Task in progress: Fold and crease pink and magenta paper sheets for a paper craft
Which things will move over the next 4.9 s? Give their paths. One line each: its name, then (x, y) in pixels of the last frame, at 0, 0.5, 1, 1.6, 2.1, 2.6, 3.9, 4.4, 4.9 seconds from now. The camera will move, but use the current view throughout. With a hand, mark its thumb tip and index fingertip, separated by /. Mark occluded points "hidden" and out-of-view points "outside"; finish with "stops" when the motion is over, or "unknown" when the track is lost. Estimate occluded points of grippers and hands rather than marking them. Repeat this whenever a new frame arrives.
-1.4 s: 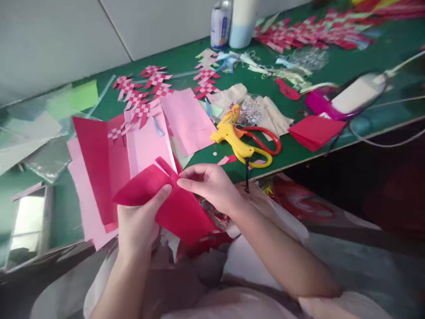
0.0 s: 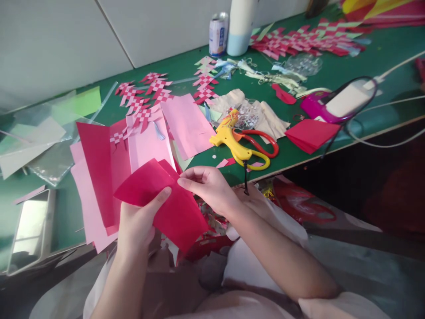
magenta paper sheet: (167, 202) (169, 204) (168, 202) (169, 203) (166, 201) (170, 206) (164, 205) (162, 207) (159, 207)
narrow magenta paper strip: (169, 169) (168, 168) (170, 167) (166, 167) (166, 168) (169, 166) (162, 165) (167, 169) (159, 166)
left hand: (172, 187)/(158, 175) (174, 187)/(159, 174) (172, 185)/(158, 174) (169, 185)/(154, 172) (168, 185)/(153, 170) (171, 188)/(154, 173) (165, 184)/(148, 172) (163, 182)/(143, 170) (161, 182)/(140, 171)

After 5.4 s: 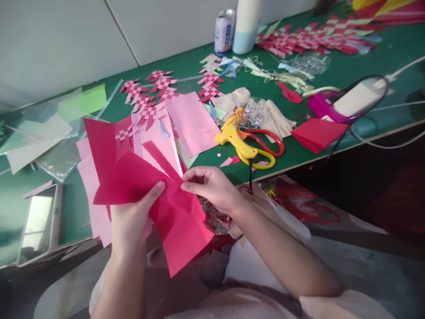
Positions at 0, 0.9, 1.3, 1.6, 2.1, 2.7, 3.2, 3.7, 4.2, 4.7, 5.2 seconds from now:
magenta paper sheet: (162, 204) (150, 181) (147, 179) (144, 179) (141, 179) (138, 180) (135, 179) (135, 179) (136, 169) (133, 169) (129, 169)
narrow magenta paper strip: (164, 163) (172, 150) (167, 150) (170, 152) (170, 152) (176, 164) (177, 160) (175, 161) (181, 164) (181, 163) (178, 162)
left hand: (165, 177)/(145, 165) (170, 180)/(155, 178) (167, 180)/(153, 179) (165, 182)/(151, 179) (162, 182)/(149, 178) (161, 182)/(147, 179) (160, 181)/(145, 177) (159, 180)/(144, 178) (165, 183)/(155, 181) (164, 182)/(154, 182) (162, 180)/(152, 181)
right hand: (178, 190)/(182, 184) (181, 179)/(184, 175) (182, 184)/(184, 180) (182, 180)/(184, 177) (181, 179)/(185, 174) (182, 182)/(184, 179) (181, 181)/(183, 176) stops

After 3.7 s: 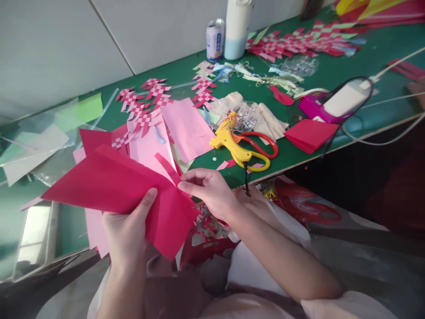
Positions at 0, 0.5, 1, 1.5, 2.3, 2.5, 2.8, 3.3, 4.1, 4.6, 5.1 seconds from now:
magenta paper sheet: (129, 188) (130, 178) (128, 178) (123, 178) (116, 177) (116, 177) (117, 176) (112, 168) (112, 169) (108, 170) (106, 171)
left hand: (154, 188)/(140, 185) (160, 190)/(151, 188) (160, 189)/(150, 189) (158, 187)/(148, 189) (156, 186)/(145, 187) (153, 186)/(143, 187) (154, 187)/(143, 185) (159, 188)/(151, 188) (155, 188)/(147, 187) stops

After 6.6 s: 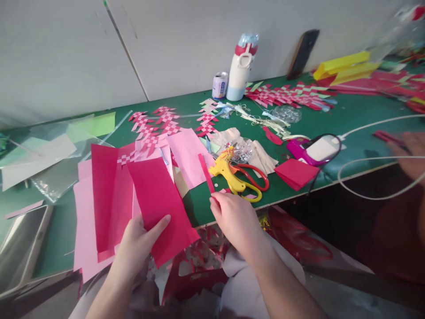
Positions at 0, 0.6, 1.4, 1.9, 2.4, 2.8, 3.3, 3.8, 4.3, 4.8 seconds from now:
magenta paper sheet: (161, 206) (171, 217) (177, 255) (169, 253) (166, 226) (170, 224) (172, 223) (179, 222) stops
left hand: (170, 214)/(167, 218) (178, 226)/(175, 229) (162, 221)/(165, 222) (153, 216)/(156, 216) (149, 218)/(148, 219) (126, 225)/(120, 210) (152, 248)/(162, 226) (158, 250)/(163, 230) (162, 252)/(165, 234) (157, 252)/(167, 235)
right hand: (216, 199)/(214, 205) (202, 190)/(199, 193) (177, 203)/(180, 207) (179, 209)/(182, 213) (188, 216)/(189, 217) (192, 203)/(188, 206) (189, 199)/(185, 196) (205, 198)/(203, 191) (206, 196)/(202, 199) (208, 195)/(201, 188)

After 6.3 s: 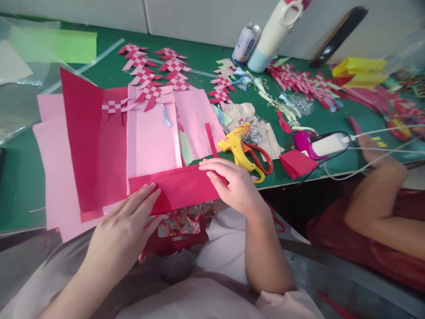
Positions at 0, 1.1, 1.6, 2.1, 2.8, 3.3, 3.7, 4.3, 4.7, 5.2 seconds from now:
magenta paper sheet: (178, 189) (173, 186) (175, 187) (175, 187) (176, 187) (176, 187) (174, 187) (170, 182) stops
left hand: (159, 212)/(160, 190) (147, 221)/(155, 219) (135, 220)/(122, 234) (129, 216)/(133, 224) (131, 217)/(134, 223) (133, 215)/(131, 213) (133, 212)/(135, 205) (120, 220)/(131, 212) (124, 221)/(137, 213) (128, 221)/(142, 207)
right hand: (213, 172)/(199, 170) (197, 201)/(187, 185) (219, 198)/(205, 187) (220, 198)/(207, 186) (219, 196)/(212, 186) (218, 196)/(210, 184) (200, 200)/(193, 189) (158, 207)/(159, 207) (158, 199)/(158, 203) (152, 198)/(161, 199)

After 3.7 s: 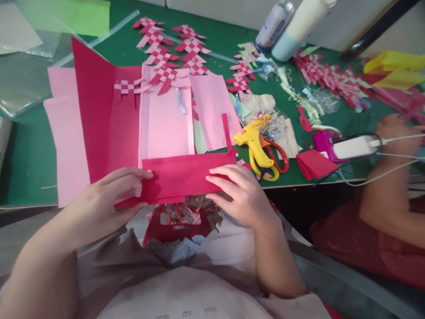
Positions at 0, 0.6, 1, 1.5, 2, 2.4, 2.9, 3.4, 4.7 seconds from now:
left hand: (144, 198)/(146, 191) (131, 204)/(141, 197) (134, 206)/(147, 199) (138, 206)/(152, 194) (141, 208)/(154, 190) (140, 210)/(151, 195) (143, 187)/(144, 188) (148, 185)/(148, 188) (154, 223)/(159, 199)
right hand: (211, 192)/(205, 181) (169, 195)/(169, 195) (169, 187)/(168, 192) (162, 186)/(170, 188) (160, 186)/(173, 188) (159, 186)/(173, 186) (160, 187)/(173, 186) (155, 185)/(172, 187) (160, 185)/(173, 188)

